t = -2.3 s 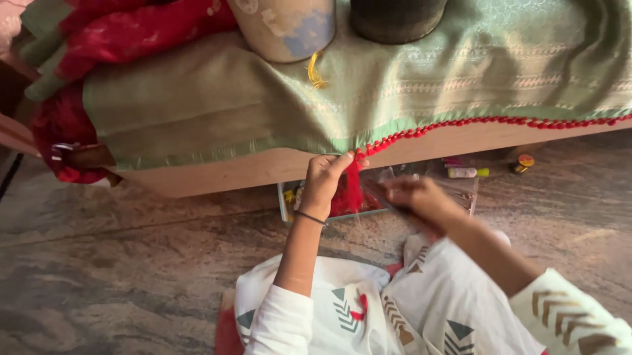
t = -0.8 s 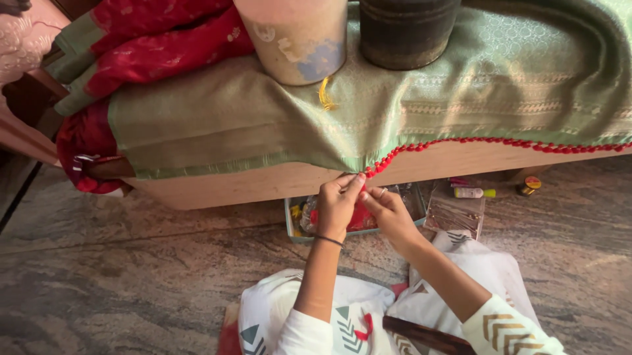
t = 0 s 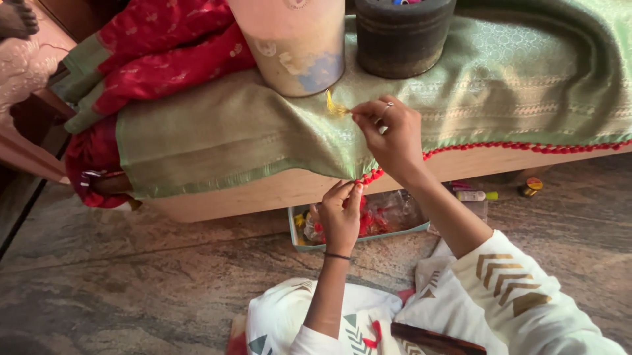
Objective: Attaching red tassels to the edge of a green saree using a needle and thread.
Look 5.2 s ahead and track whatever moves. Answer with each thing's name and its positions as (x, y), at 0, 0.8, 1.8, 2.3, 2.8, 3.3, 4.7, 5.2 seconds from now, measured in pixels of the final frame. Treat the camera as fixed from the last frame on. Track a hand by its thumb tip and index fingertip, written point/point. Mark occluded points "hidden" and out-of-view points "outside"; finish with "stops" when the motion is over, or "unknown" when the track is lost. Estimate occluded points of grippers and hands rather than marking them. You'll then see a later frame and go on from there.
thin gold thread strand: (346, 111) (363, 124) hidden hidden hidden (597, 246) (366, 187) (363, 182)
right hand: (356, 116)/(354, 111) (372, 130)/(374, 124) unknown

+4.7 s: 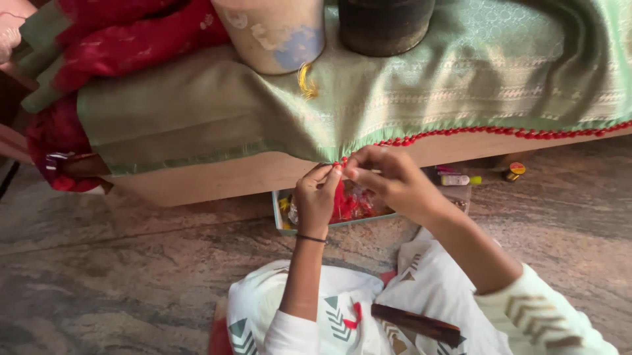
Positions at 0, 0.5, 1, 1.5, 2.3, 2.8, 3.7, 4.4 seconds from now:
thin gold thread strand: (344, 170) (343, 166) (343, 149) (313, 163) (341, 172) (340, 165) (349, 169) (322, 161)
right hand: (352, 174)/(351, 176) (349, 165)/(347, 163) (355, 140)/(345, 138) (315, 162)/(321, 158) (341, 177)/(340, 175) (362, 175)/(344, 165) (349, 175)/(350, 172) (324, 162)/(328, 159)

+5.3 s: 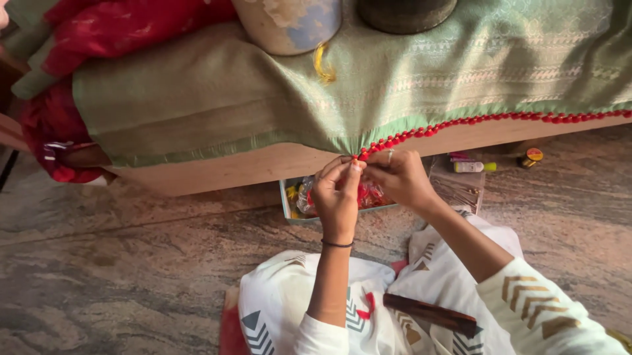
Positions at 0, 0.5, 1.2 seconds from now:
right hand: (365, 167)/(364, 167) (379, 173)/(366, 161) (371, 159)/(370, 158)

